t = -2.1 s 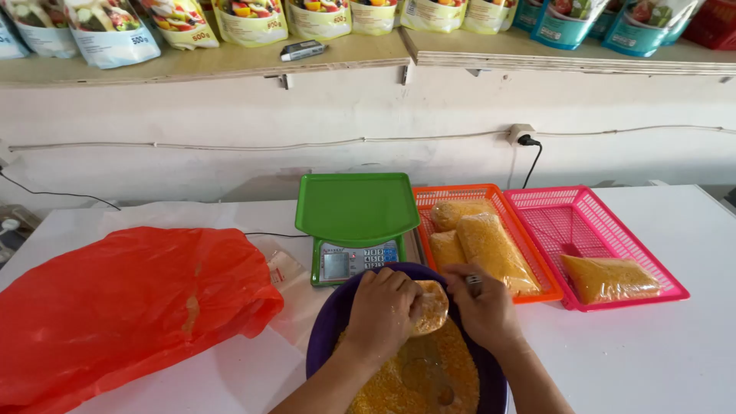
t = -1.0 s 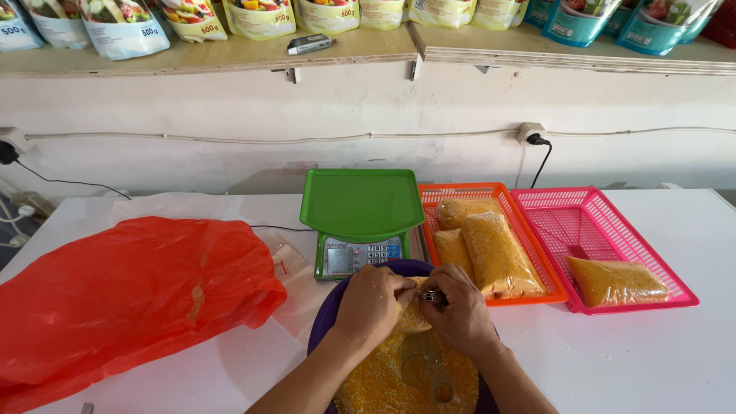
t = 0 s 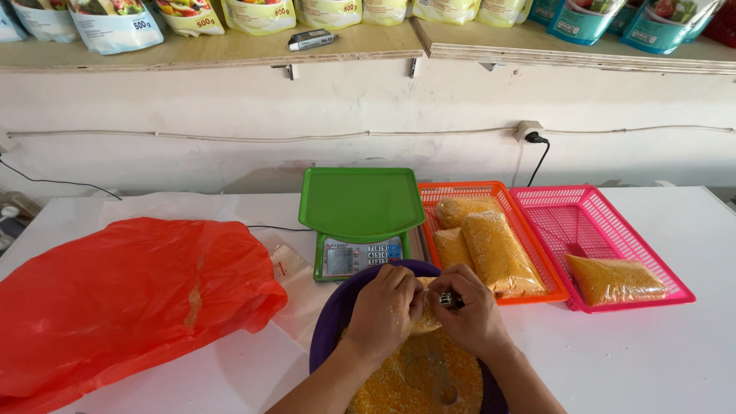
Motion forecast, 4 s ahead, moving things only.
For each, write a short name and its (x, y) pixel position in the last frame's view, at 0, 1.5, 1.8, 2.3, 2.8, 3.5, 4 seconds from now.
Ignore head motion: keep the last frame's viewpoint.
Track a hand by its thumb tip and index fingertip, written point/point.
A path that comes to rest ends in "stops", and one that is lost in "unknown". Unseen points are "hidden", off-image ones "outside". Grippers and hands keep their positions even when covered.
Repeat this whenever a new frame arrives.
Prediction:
small metal stapler: (449, 299) (452, 281) (455, 272) (443, 295) (442, 299) (456, 298) (450, 287)
right hand: (434, 296)/(435, 288) (440, 258)/(435, 279) (444, 256)/(435, 273) (426, 300)/(426, 288) (429, 299)/(432, 290) (439, 287)/(442, 272) (443, 263)/(435, 279)

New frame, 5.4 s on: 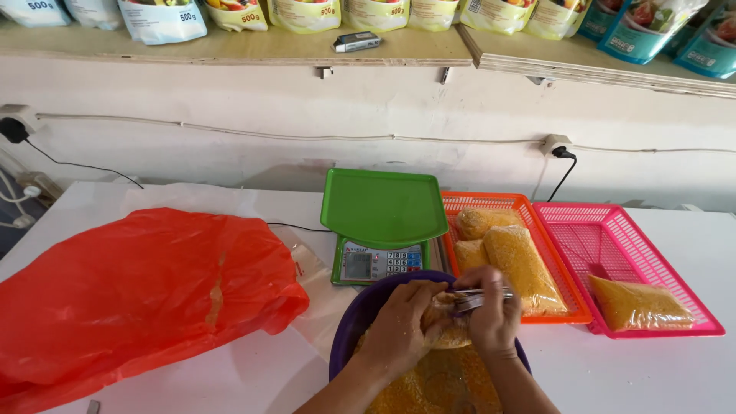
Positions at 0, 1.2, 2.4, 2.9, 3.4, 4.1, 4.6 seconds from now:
filled bag of yellow crumbs: (445, 322) (437, 321) (455, 342) (475, 331) (482, 320) (505, 290) (554, 260)
small metal stapler: (478, 298) (503, 308) hidden hidden hidden (566, 343) (588, 312)
left hand: (446, 322)/(443, 283) (456, 335)/(434, 286) (471, 328)/(455, 313) (492, 317)/(477, 304) (509, 311)/(484, 286) (502, 286)/(490, 281) (528, 224)/(518, 236)
right hand: (493, 271)/(471, 285) (477, 294)/(474, 304) (474, 311)/(456, 324) (497, 297)/(466, 297) (511, 302)/(474, 286) (566, 291)/(523, 308) (596, 270)/(561, 261)

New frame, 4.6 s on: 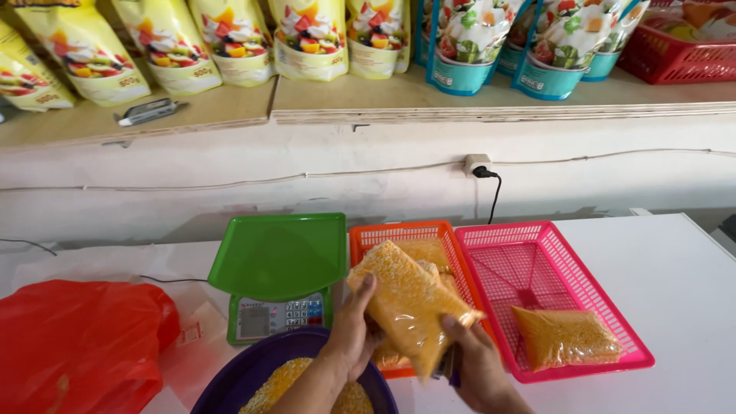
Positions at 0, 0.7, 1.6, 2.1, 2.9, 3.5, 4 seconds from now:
filled bag of yellow crumbs: (411, 307) (416, 235) (430, 248) (423, 247) stops
small metal stapler: (449, 362) (467, 264) (477, 239) (389, 375) (326, 413) outside outside
left hand: (367, 275)/(384, 280) (388, 226)/(378, 246) (410, 244)/(375, 242) (355, 362)/(337, 378) outside/(232, 385) (240, 382)/(247, 372) (232, 403)/(231, 391)
right hand: (450, 316)/(433, 303) (451, 216)/(443, 223) (463, 234)/(477, 233) (371, 373)/(376, 374) outside/(320, 401) outside outside/(256, 413)

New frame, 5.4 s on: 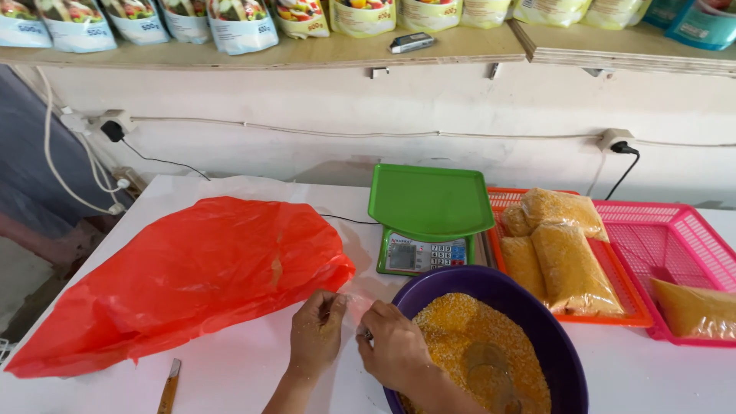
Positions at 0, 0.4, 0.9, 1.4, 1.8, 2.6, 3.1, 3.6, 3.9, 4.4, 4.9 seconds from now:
small metal stapler: (367, 335) (357, 332) (373, 323) (413, 294) (492, 305) (600, 352) (612, 378) (626, 409) (626, 409) (626, 409) hidden
empty clear plastic bag: (354, 305) (347, 305) (347, 311) (345, 308) (388, 316) (452, 322) (458, 331) (473, 339) (471, 334) (486, 348) (485, 347)
stack of clear plastic bags: (351, 299) (342, 298) (334, 309) (312, 310) (321, 309) stops
left hand: (343, 298)/(342, 306) (338, 299)/(341, 306) (345, 334)/(337, 295) (325, 332)/(322, 308) (327, 283)/(365, 286) (433, 290)/(431, 288) (477, 307)/(478, 301) (472, 333)/(471, 323) (481, 345)/(479, 338) (504, 346)/(505, 331) (502, 344)/(482, 341)
right hand: (360, 339)/(364, 333) (360, 338)/(360, 331) (362, 325)/(365, 319) (385, 292)/(391, 302) (489, 260)/(481, 270) (573, 301)/(562, 300) (546, 365)/(547, 348) (577, 311)/(573, 305) (488, 356)/(489, 341) (505, 358)/(508, 334) (514, 347)/(512, 354)

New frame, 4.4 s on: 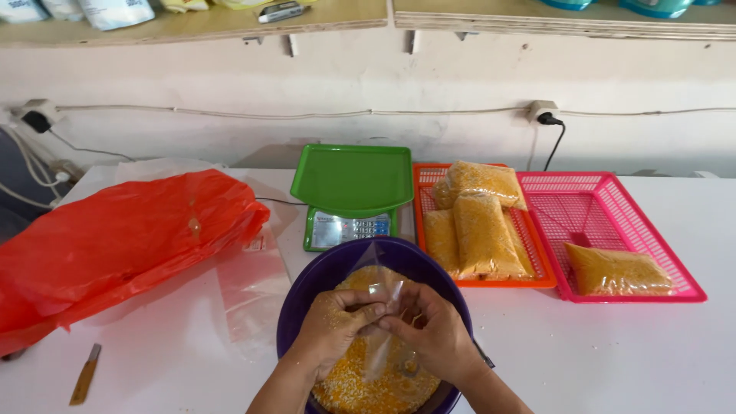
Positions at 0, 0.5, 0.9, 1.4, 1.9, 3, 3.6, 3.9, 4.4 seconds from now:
empty clear plastic bag: (382, 313) (384, 313) (391, 312) (398, 302) (374, 300) (402, 332) (392, 326) (398, 335) (397, 329)
clear bottle-top funnel: (411, 365) (411, 365) (411, 365) hidden hidden (406, 296) (422, 286) (408, 301) (410, 297)
left hand: (383, 308)/(391, 296) (385, 307)/(370, 305) (375, 301)/(368, 295) (398, 322)/(393, 296) (363, 314)/(349, 304) (383, 326)/(397, 314) (371, 328)/(375, 319) (384, 341)/(396, 317) (376, 335)/(380, 309)
right hand: (387, 320)/(395, 298) (403, 310)/(404, 317) (414, 314)/(396, 291) (415, 303)/(398, 285) (398, 363)/(396, 304) (409, 288)/(396, 286) (438, 280)/(417, 276) (419, 285)/(395, 291) (430, 287)/(429, 294)

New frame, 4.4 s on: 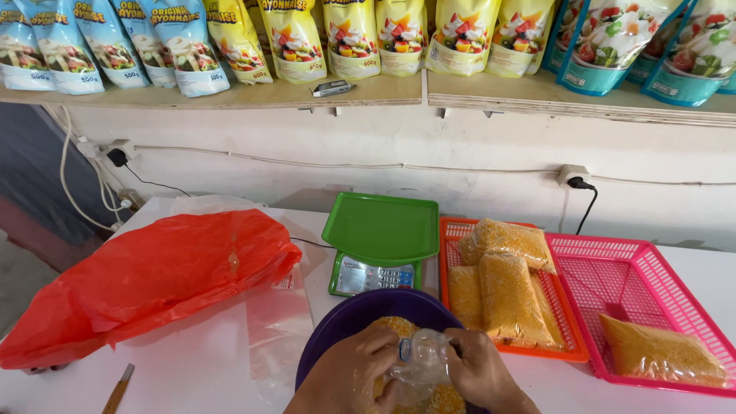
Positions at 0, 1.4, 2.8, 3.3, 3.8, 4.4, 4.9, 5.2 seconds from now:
empty clear plastic bag: (407, 385) (394, 388) (385, 375) (360, 368) (342, 356) (345, 357) (336, 353) (337, 354)
clear bottle-top funnel: (425, 354) (396, 367) (387, 356) (363, 350) (344, 332) stops
clear plastic scoop cup: hidden hidden hidden (409, 386) (377, 413) (406, 330) (389, 363) (379, 393)
left hand: (387, 389)/(392, 363) (412, 398)/(389, 333) (410, 370)/(384, 322) (378, 352)/(358, 322) (358, 341)/(341, 308) (361, 342)/(340, 310) (354, 334)/(328, 310) (355, 333)/(329, 307)
right hand: (445, 346)/(444, 353) (410, 358)/(429, 362) unknown

